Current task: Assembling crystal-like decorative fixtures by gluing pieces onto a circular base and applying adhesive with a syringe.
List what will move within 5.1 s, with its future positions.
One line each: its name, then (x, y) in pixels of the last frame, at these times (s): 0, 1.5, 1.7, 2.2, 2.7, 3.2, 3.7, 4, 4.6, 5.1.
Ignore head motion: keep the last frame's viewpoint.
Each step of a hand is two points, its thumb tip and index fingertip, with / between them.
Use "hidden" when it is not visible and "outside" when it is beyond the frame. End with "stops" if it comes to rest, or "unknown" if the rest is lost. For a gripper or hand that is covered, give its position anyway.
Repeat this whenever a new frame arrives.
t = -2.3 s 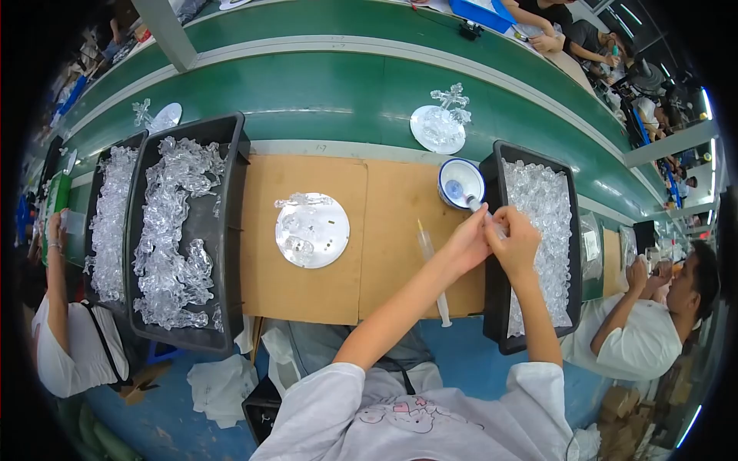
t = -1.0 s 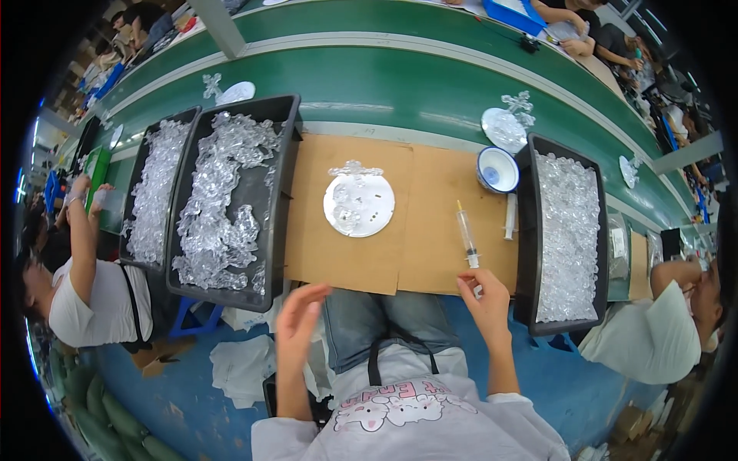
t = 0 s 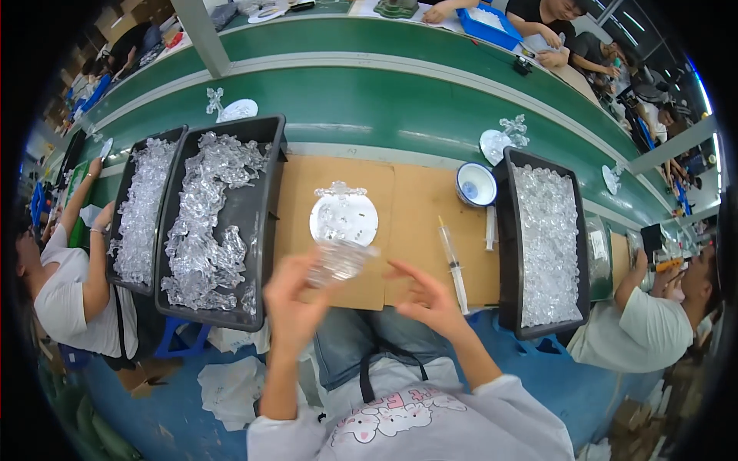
clear crystal figurine: (340, 262) (395, 191) (392, 191) (396, 196) (385, 204) (399, 202) (392, 199) (388, 199) (399, 200) (393, 202)
left hand: (331, 281)/(319, 247) (349, 246)/(343, 225) (353, 246)/(345, 223) (352, 246)/(346, 224) (351, 246)/(344, 225) (346, 248)/(343, 225) unknown
right hand: (396, 307)/(391, 271) (390, 197)/(394, 191) (388, 196)/(391, 190) (393, 205)/(397, 195) (380, 213)/(382, 200) (395, 206)/(395, 196) (387, 206)/(390, 194) (382, 211)/(384, 198) (393, 205)/(396, 200) (387, 208)/(388, 197)

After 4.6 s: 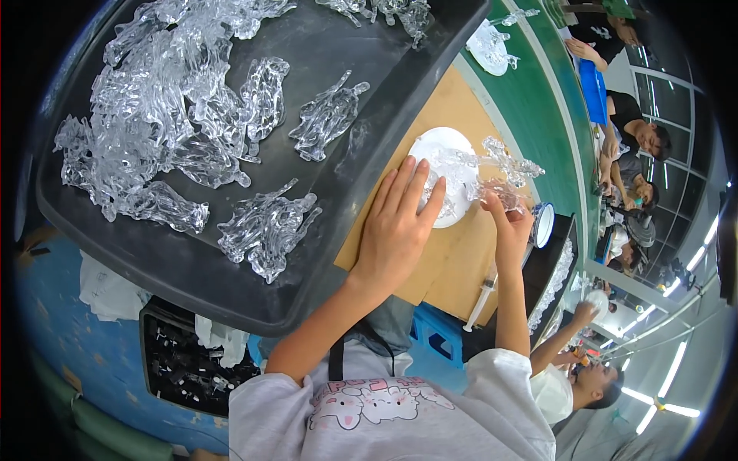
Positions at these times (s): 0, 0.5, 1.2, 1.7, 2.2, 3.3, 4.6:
white round base with crystal cross: (489, 47) (489, 47) (489, 47) (489, 47) (548, 104) (502, 166) (502, 166)
clear crystal figurine: (496, 192) (493, 192) (486, 193) (569, 90) (563, 88) (502, 206) (486, 195)
left hand: (419, 206)/(439, 181) (420, 207)/(440, 181) (425, 209)/(442, 184) (413, 214)/(434, 187) (406, 212)/(429, 185) (411, 222)/(425, 200) (414, 222)/(430, 197)
right hand: (490, 194)/(488, 187) (484, 194)/(489, 180) (477, 196)/(485, 183) (564, 92)/(559, 79) (558, 79)/(559, 78) (503, 201)/(493, 195) (477, 195)/(479, 184)

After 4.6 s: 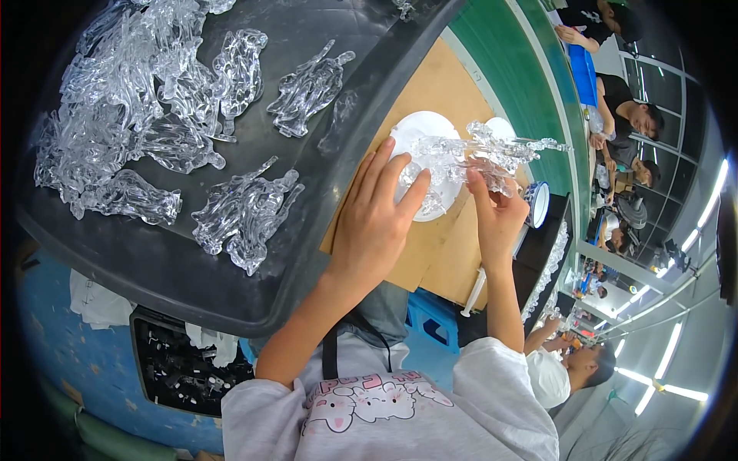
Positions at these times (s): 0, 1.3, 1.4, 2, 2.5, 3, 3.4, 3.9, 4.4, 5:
clear crystal figurine: (484, 173) (478, 174) (480, 174) (480, 173) (474, 163) (466, 160) (469, 167) (465, 178) stops
right hand: (474, 174)/(475, 163) (483, 166)/(478, 161) (480, 169)/(477, 164) (471, 166)/(476, 158) (457, 149)/(466, 156) (445, 152)/(454, 156) (455, 163)/(466, 157) (506, 256)/(509, 251) (514, 262)/(515, 256) (505, 270)/(509, 262)

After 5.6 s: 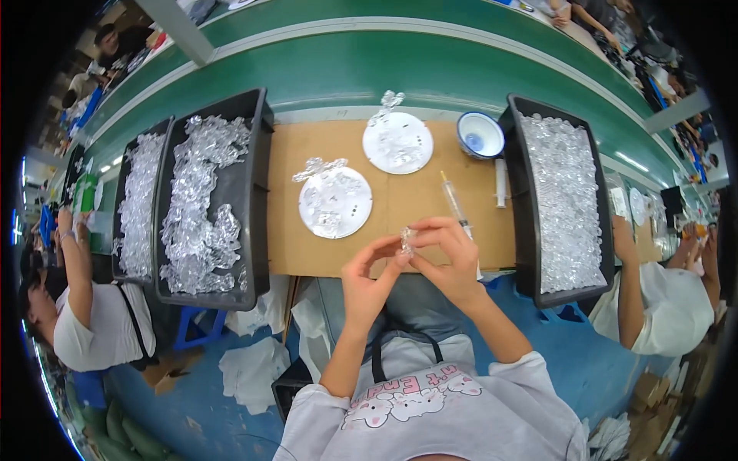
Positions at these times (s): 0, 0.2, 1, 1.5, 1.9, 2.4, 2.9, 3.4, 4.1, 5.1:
large syringe with yellow needle: (460, 216) (460, 216) (460, 216) (460, 216) (460, 216) (467, 220) (460, 247) (447, 267) stops
white round base with crystal cross: (336, 202) (336, 202) (338, 203) (336, 203) (341, 204) (332, 201) (332, 203) (321, 222) (311, 230) (311, 235)
clear crystal figurine: (347, 189) (347, 189) (346, 186) (344, 186) (350, 186) (338, 180) (335, 175) (323, 196) (312, 204) (313, 210)
small clear crystal piece: (407, 241) (390, 212) (364, 205) (359, 207) (366, 206) (352, 204) (353, 207) (351, 232) (345, 241) (342, 247)
left hand: (401, 256)/(398, 238) (334, 238)/(318, 223) (334, 183)/(327, 172) (333, 180)/(329, 176) (338, 179)/(334, 174) (315, 170)/(313, 170) (298, 167)/(301, 165) (291, 177)/(295, 171) (279, 186)/(282, 177) (278, 192)/(282, 180)
right hand: (412, 248)/(415, 231) (395, 219)/(392, 205) (366, 209)/(365, 200) (363, 211)/(362, 203) (371, 213)/(370, 201) (464, 246)/(462, 218) (485, 274)/(478, 253) (497, 301)/(473, 292) (507, 316)/(483, 309) (512, 316)/(487, 311)

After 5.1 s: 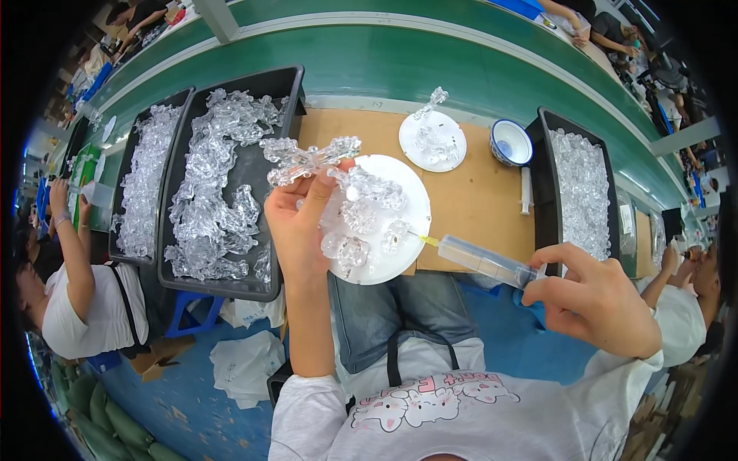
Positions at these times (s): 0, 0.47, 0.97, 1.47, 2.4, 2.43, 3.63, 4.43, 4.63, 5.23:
large syringe with yellow needle: (497, 265) (501, 251) (503, 252) (502, 250) (480, 223) (480, 223) hidden (498, 225) stops
white round base with crystal cross: (371, 219) (377, 225) (381, 226) (380, 226) (349, 113) (349, 109) (402, 88) stops
white round base with crystal cross: (432, 141) (432, 141) (432, 141) (432, 141) (432, 141) (432, 141) (373, 179) (361, 200) (355, 202) (355, 202)
clear crystal figurine: (381, 191) (383, 203) (388, 206) (386, 208) hidden hidden hidden hidden hidden hidden
small clear crystal piece: (393, 236) (398, 243) (403, 247) (402, 249) hidden hidden hidden hidden hidden hidden
clear crystal figurine: hidden hidden hidden hidden hidden hidden hidden (265, 98) (299, 156) (399, 161)
left hand: (330, 170)/(332, 159) (327, 179)/(331, 171) (336, 182)/(340, 173) (337, 187)/(334, 180) (336, 88)/(330, 88) (336, 81)/(330, 81) (363, 151)/(353, 139) (355, 186)/(333, 167) (317, 196)/(330, 170) (360, 227)/(339, 212)
right hand: (555, 312)/(539, 306) (559, 300)/(543, 292) (559, 301)/(543, 293) (558, 300)/(542, 292) (482, 256)/(484, 249) (482, 255)/(484, 247) (462, 195)/(467, 165) (303, 84)/(292, 79) (367, 112)/(336, 110) (410, 169)/(406, 154)

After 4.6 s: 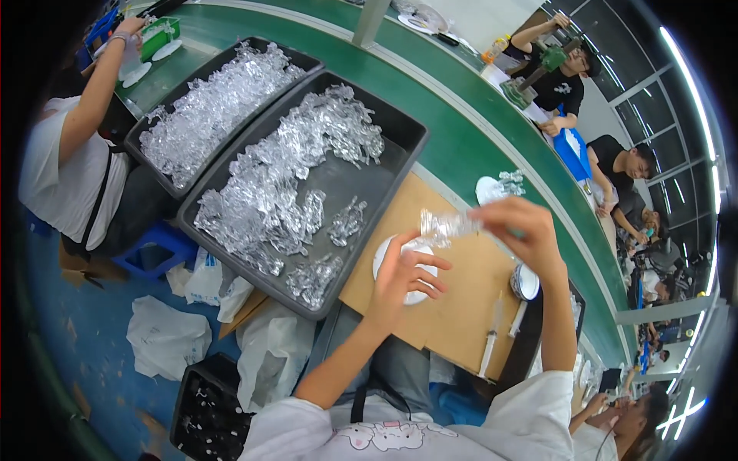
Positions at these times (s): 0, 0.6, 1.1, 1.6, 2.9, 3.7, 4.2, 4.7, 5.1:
clear crystal figurine: (450, 226) (467, 259) (448, 253) (444, 256) (428, 260) (428, 260) (426, 259) (426, 260) (442, 257)
small clear crystal piece: hidden hidden hidden hidden (535, 326) (439, 332) (421, 277) (422, 278) (431, 282)
left hand: (427, 258)/(436, 242) (410, 293)/(403, 271) (394, 289)/(395, 274) (395, 289)/(397, 274) (373, 297)/(376, 282) (425, 334)/(431, 319) (407, 262)/(397, 232) (409, 247)/(404, 239) (423, 241)/(417, 233)
right hand: (493, 222)/(479, 207) (462, 267)/(463, 254) (450, 256)/(450, 253) (446, 265)/(448, 253) (531, 330)/(538, 320) (436, 332)/(441, 318) (420, 276)/(431, 276) (417, 280)/(431, 273) (486, 352)/(497, 334)

